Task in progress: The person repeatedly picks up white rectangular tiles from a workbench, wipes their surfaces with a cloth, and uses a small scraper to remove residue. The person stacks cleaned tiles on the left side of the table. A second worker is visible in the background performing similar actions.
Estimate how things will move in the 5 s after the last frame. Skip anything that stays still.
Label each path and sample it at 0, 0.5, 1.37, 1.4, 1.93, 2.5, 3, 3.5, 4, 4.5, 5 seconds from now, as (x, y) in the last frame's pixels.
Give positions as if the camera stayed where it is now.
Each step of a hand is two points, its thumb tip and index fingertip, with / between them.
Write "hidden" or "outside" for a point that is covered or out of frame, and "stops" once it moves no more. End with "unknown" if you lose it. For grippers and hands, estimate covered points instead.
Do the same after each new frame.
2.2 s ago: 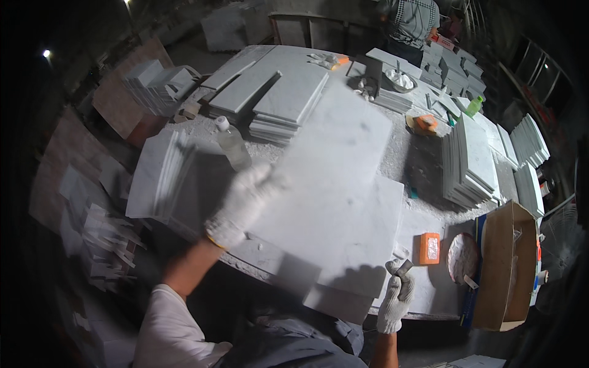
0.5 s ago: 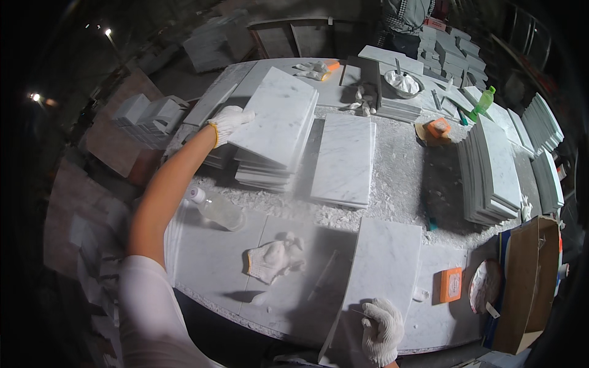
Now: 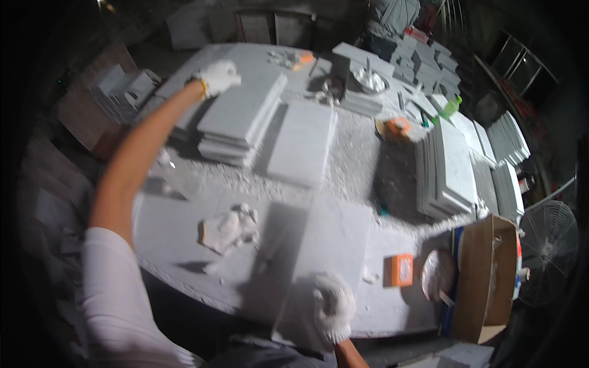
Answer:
small metal scraper blade: (359, 303) (396, 313) (388, 321) (387, 320) (396, 306) (428, 287) (425, 287) (404, 297) (328, 302) (352, 305) (357, 314)
left hand: (243, 83)/(237, 77) (327, 333)/(342, 318) outside/(325, 359) outside/(321, 355) (313, 328)/(311, 313) (312, 326)/(314, 315) (310, 325)/(314, 316) (311, 326)/(317, 319) (304, 341)/(305, 336) (258, 314)/(250, 306) (218, 264)/(201, 252)
right hand: (320, 290)/(319, 277) (384, 319)/(385, 307) (377, 328)/(376, 321) (376, 327)/(374, 320) (391, 322)/(399, 311) (429, 295)/(433, 290) (430, 293)/(431, 288) (410, 308)/(411, 299) (338, 315)/(342, 303) (357, 320)/(365, 302) (349, 330)/(349, 318)

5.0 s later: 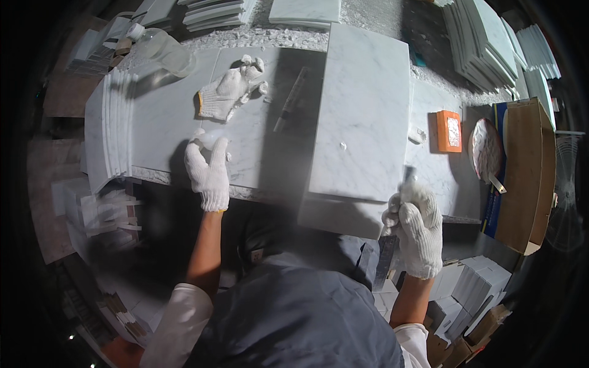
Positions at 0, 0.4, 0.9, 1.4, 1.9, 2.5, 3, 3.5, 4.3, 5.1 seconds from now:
small metal scraper blade: (409, 179) (363, 169) (351, 153) (353, 165) (355, 163) hidden hidden (350, 139) (375, 176) (373, 174)
small translucent squeeze bottle: (211, 141) (214, 141) (250, 148) (246, 149) (244, 150) (223, 139) (234, 141) (233, 138) (294, 157) (301, 156)
left hand: (223, 141)/(202, 133) (229, 142)/(214, 131) (265, 155)/(243, 133) (262, 156)/(237, 130) (261, 157)/(235, 131) (238, 148)/(222, 129) (236, 146)/(216, 132) (252, 149)/(233, 125) (293, 172)/(297, 140) (301, 170)/(305, 141)
right hand: (402, 204)/(397, 187) (372, 189)/(373, 164) (360, 174)/(360, 154) (364, 191)/(361, 168) (367, 192)/(360, 167) (342, 194)/(337, 172) (350, 202)/(334, 176) (394, 178)/(379, 152) (374, 204)/(385, 178) (371, 202)/(382, 175)

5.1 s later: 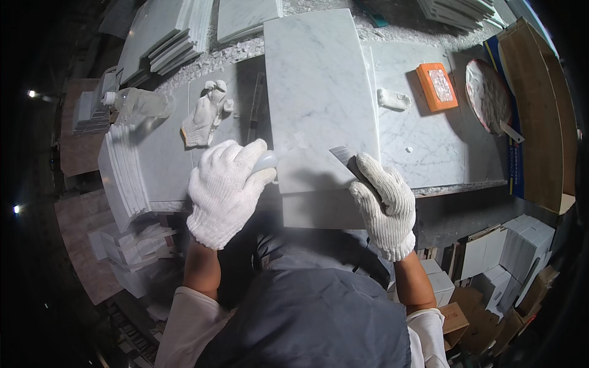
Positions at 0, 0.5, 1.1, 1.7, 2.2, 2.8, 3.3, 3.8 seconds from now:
small metal scraper blade: (347, 159) (347, 159) (347, 159) (346, 159) (350, 161) (451, 141) (480, 109) (477, 106)
small translucent squeeze bottle: (264, 161) (266, 160) (267, 159) (267, 158) (259, 159) (190, 167) (198, 165) (200, 166)
left hand: (270, 174)/(262, 147) (270, 171)/(262, 145) (270, 175)/(263, 143) (269, 174)/(263, 144) (268, 173)/(260, 147) (208, 166)/(198, 162) (209, 164)/(190, 159) (209, 186)/(185, 178)
right hand: (351, 189)/(358, 158) (349, 189)/(356, 157) (351, 189)/(358, 156) (350, 189)/(358, 157) (357, 190)/(364, 159) (448, 162)/(453, 141) (483, 123)/(488, 109) (480, 117)/(483, 108)

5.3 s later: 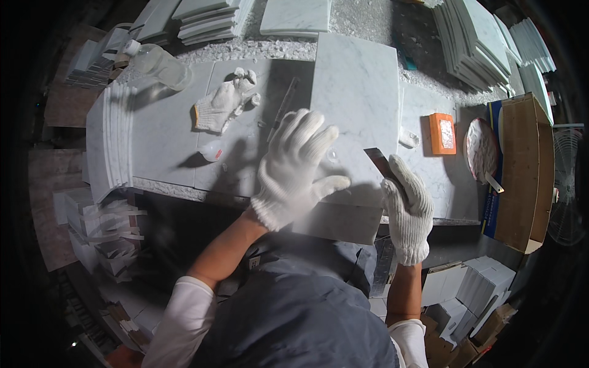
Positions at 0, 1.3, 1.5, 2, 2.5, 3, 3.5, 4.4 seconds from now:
small metal scraper blade: (379, 163) (419, 169) (429, 159) (418, 143) (442, 139) (365, 167) (365, 147) (381, 133)
left hand: (343, 181)/(332, 133) (324, 181)/(351, 171) (292, 175)/(317, 130) (320, 166)/(305, 130) (389, 174)/(396, 137) (332, 140)/(337, 145) (356, 164)/(364, 155) (362, 184)/(363, 128)
right hand: (384, 182)/(391, 157) (415, 183)/(411, 170) (421, 178)/(416, 169) (410, 168)/(408, 152) (426, 169)/(447, 134) (372, 186)/(380, 150) (369, 201)/(369, 168) (386, 196)/(374, 168)

